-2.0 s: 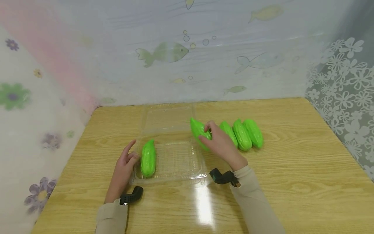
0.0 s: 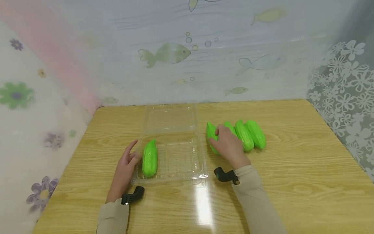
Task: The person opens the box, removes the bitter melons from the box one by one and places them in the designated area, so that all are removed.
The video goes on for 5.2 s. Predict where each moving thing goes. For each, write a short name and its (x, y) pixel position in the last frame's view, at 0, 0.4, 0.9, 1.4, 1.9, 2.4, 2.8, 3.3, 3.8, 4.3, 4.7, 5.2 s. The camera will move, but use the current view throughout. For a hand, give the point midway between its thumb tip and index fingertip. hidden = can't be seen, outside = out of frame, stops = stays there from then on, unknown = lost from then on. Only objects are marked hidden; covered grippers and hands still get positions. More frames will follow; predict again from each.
right hand: (211, 137) (210, 138) (212, 138) (215, 137) (214, 136) (211, 131) (202, 132) (186, 139) (172, 148) (158, 157) (153, 157) (145, 161)

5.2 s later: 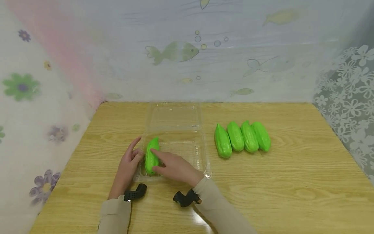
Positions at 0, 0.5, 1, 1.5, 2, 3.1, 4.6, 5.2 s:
green bitter melon: (153, 157) (152, 155) (152, 153) (152, 153) (161, 143) (185, 129) (252, 120) (272, 123)
right hand: (150, 159) (147, 161) (147, 162) (148, 164) (156, 153) (184, 137) (255, 118) (275, 119)

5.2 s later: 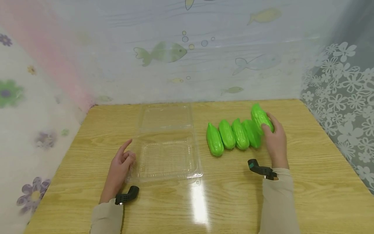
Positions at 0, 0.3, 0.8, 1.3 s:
green bitter melon: (262, 120) (267, 123) (267, 129) (265, 132)
right hand: (265, 116) (269, 119) (270, 124) (268, 129)

